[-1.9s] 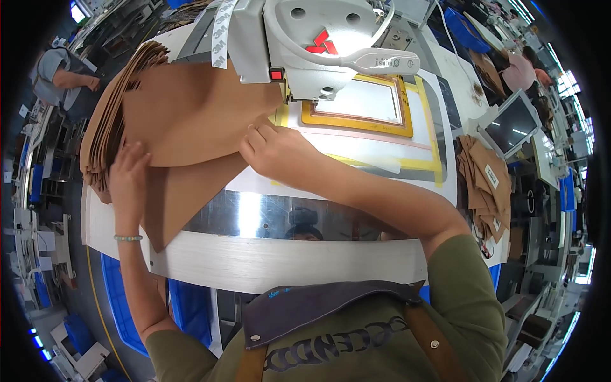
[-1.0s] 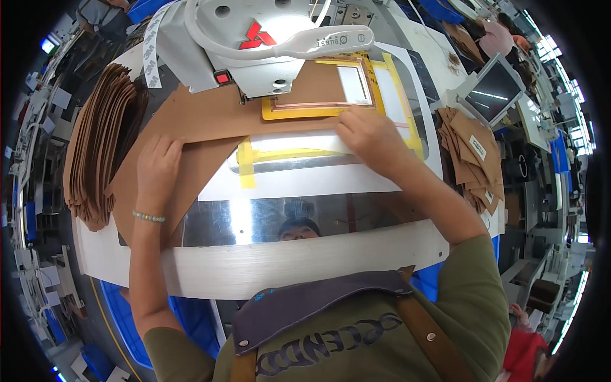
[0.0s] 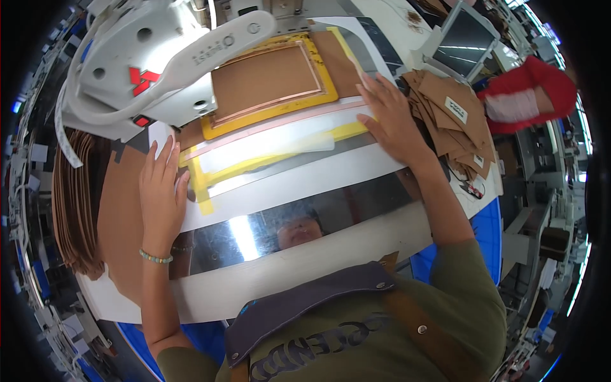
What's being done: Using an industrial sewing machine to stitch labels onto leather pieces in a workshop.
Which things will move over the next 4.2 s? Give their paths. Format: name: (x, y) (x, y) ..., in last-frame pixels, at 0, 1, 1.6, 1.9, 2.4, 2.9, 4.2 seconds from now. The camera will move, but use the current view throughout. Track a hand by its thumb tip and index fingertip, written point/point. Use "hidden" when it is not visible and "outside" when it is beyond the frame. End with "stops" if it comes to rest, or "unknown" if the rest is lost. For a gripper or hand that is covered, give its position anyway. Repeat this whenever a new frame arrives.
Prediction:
large brown leather panel: (265, 86) (262, 85) (253, 87) (261, 86) (274, 88) stops
small brown leather piece with white label: (453, 110) (453, 110) (453, 110) (453, 110) (453, 110) (451, 98) (255, 91)
left hand: (179, 174)/(176, 145) (196, 178)/(183, 146) (203, 173)/(187, 144) (202, 175)/(189, 146) (192, 174)/(184, 144) (168, 172)/(161, 146) (204, 117)/(211, 94)
right hand: (360, 117)/(362, 87) (352, 130)/(349, 95) (357, 128)/(351, 97) (357, 128)/(352, 97) (376, 114)/(373, 87) (450, 92)/(458, 97) (249, 89)/(243, 87)

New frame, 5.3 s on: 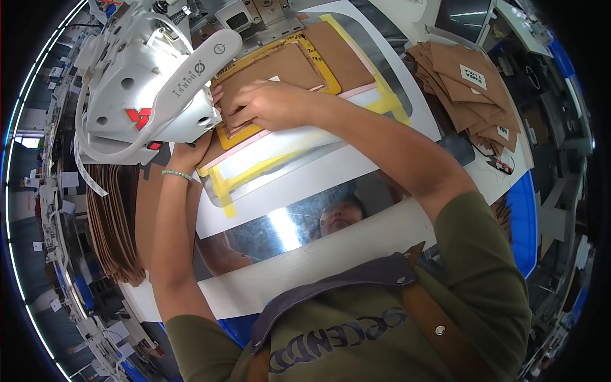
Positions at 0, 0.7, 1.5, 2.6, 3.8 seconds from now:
large brown leather panel: (277, 91) (277, 91) (277, 91) (289, 137) (289, 134)
small brown leather piece with white label: (267, 88) (270, 84) (267, 84) (284, 131) (286, 131)
left hand: (220, 112)/(223, 94) (214, 116)/(212, 85) (211, 115)/(215, 89) (211, 170)/(218, 159) (261, 167)/(258, 137)
right hand: (249, 123)/(236, 129) (248, 123)/(235, 128) (247, 119)/(234, 123) (258, 137)/(246, 135) (336, 107)/(317, 93)

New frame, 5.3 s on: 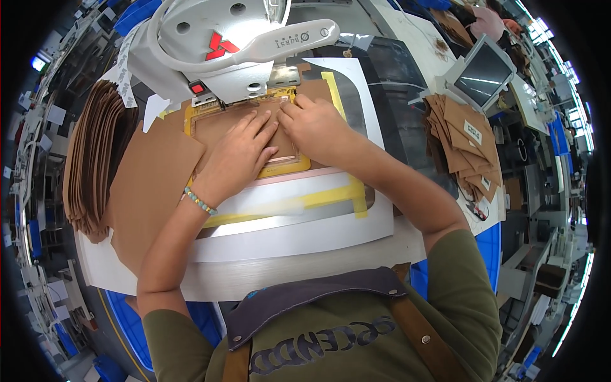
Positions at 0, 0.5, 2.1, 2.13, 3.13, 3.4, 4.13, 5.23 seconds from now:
large brown leather panel: (250, 137) (225, 139) (221, 123) (221, 122) (227, 97) (224, 103) (224, 103) (292, 88)
small brown leather piece with white label: (243, 134) (223, 138) (219, 124) (219, 124) (218, 102) (215, 106) (215, 106) (296, 86)
left hand: (273, 149)/(273, 123) (255, 142)/(258, 121) (245, 168)/(255, 140) (244, 165)/(255, 137) (199, 130)/(199, 104) (165, 136)/(163, 113) (146, 140)/(139, 121) (211, 95)/(213, 101)
right hand: (293, 133)/(286, 118) (298, 150)/(291, 132) (288, 171)/(275, 154) (292, 168)/(279, 151) (320, 131)/(314, 127) (317, 154)/(305, 148) (346, 201)/(336, 192) (342, 201)/(335, 196)

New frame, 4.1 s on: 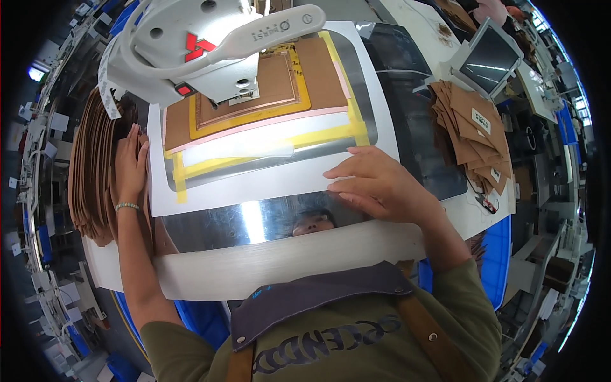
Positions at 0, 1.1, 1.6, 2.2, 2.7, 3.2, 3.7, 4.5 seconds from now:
large brown leather panel: (250, 94) (283, 82) (114, 150) (150, 308) (172, 313) (168, 327) hidden hidden
small brown leather piece with white label: (243, 94) (287, 79) (120, 138) (154, 317) (172, 330) (173, 332) hidden hidden
translucent tape strip: hidden hidden hidden hidden hidden (312, 142) (299, 147) (302, 138)
left hand: (143, 146)/(135, 127) (202, 95)/(206, 101) (64, 166)/(62, 157) (162, 354)/(152, 352) (167, 328)/(154, 331) (97, 282)/(92, 279) (273, 161)/(274, 136) (265, 151)/(263, 136)
right hand: (345, 198)/(334, 190) (342, 199)/(334, 193) (345, 202)/(336, 196) (349, 198)/(338, 194) (351, 203)/(339, 196) (354, 153)/(344, 138) (335, 152)/(326, 146) (330, 118)/(322, 114)

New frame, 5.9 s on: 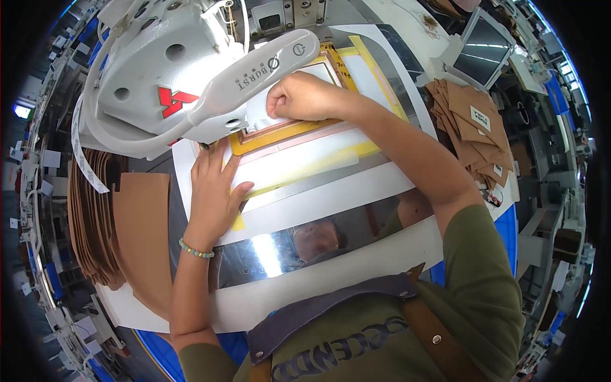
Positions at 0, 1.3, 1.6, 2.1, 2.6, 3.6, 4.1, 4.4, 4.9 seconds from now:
large brown leather panel: (143, 239) (143, 239) (143, 239) (143, 239) (143, 239) (143, 239) (143, 230) (148, 230) (162, 229)
left hand: (252, 182)/(235, 152) (256, 179)/(234, 143) (253, 178)/(233, 144) (251, 175)/(235, 142) (249, 173)/(233, 143) (238, 176)/(218, 148) (169, 247)/(155, 235) (170, 242)/(158, 230) (183, 233)/(178, 224)
right hand: (277, 115)/(276, 116) (333, 96)/(331, 96) (337, 101)/(336, 101) (341, 100)/(338, 104) (300, 83)/(302, 92) unknown

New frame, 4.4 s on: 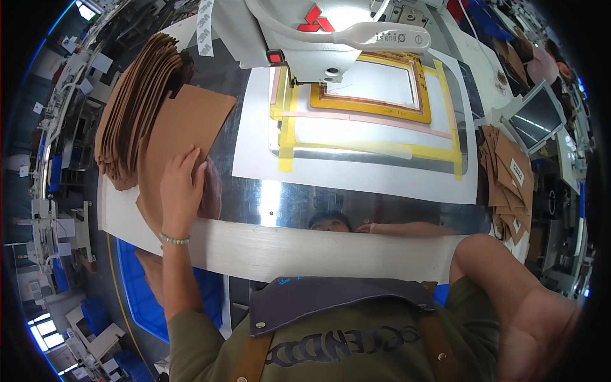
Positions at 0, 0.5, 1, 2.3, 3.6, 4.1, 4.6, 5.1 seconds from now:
large brown leather panel: (180, 151) (195, 153) (212, 146) (249, 104) (372, 85) (368, 84) (362, 85) (372, 85)
left hand: (201, 166)/(194, 151) (220, 159)/(221, 148) (194, 215)/(192, 209) (186, 151)/(189, 141) (272, 131)/(283, 107) (270, 132)/(276, 100) (278, 138)/(280, 107) (273, 138)/(277, 109)

